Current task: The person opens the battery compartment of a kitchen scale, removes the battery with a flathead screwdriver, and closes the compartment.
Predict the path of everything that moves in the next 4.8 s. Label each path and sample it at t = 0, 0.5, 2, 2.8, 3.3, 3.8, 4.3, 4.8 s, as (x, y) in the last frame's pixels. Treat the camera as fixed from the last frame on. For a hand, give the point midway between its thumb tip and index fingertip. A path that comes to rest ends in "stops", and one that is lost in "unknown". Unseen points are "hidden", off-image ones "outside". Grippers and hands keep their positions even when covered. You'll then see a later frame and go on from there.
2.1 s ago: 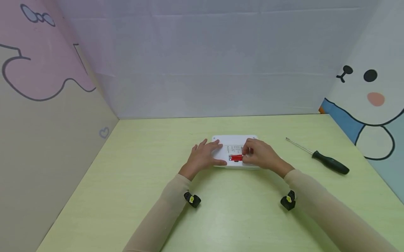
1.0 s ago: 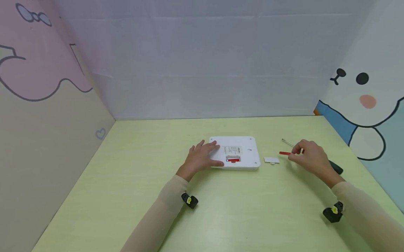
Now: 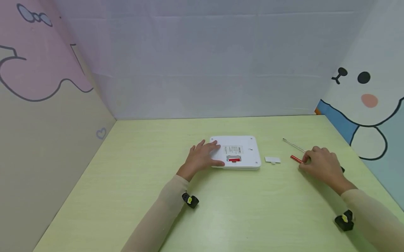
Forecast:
red battery: (234, 160) (234, 160) (237, 160) (272, 154) (292, 163) (295, 163) hidden hidden
right hand: (302, 165) (277, 155) (241, 161) (277, 158) (295, 167) (299, 168) (277, 164) (274, 164)

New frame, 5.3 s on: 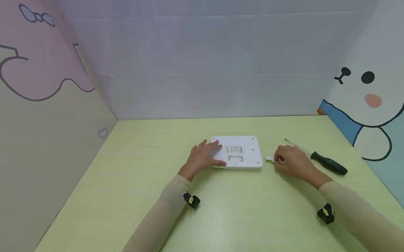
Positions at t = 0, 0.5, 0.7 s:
white battery compartment cover: (271, 159) (266, 150) (254, 152)
right hand: (276, 162) (270, 154) (259, 154)

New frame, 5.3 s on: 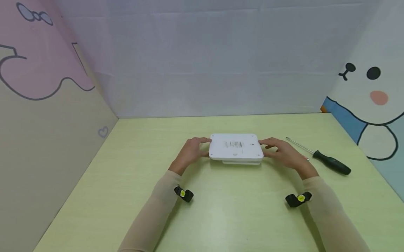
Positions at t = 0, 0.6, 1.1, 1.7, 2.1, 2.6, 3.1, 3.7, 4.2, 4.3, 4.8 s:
white kitchen scale: (236, 148) (237, 144) (237, 142) (236, 141) (235, 141) (234, 140) (235, 140) (235, 144) (236, 149) (236, 150) (237, 154)
left hand: (210, 147) (211, 143) (211, 142) (211, 138) (210, 138) (209, 138) (209, 140) (211, 148) (212, 153) (212, 154) (212, 158)
right hand: (260, 148) (262, 143) (262, 142) (261, 140) (261, 140) (259, 141) (259, 141) (257, 147) (258, 152) stops

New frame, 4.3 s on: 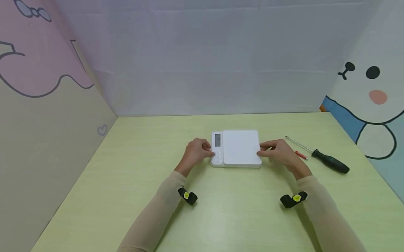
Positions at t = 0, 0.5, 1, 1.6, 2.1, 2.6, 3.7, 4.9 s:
left hand: (211, 152) (212, 156) (213, 156) (214, 136) (214, 138) (212, 142) (212, 155) (215, 160)
right hand: (257, 151) (257, 152) (258, 153) (260, 172) (254, 176) (254, 173) (253, 160) (252, 155)

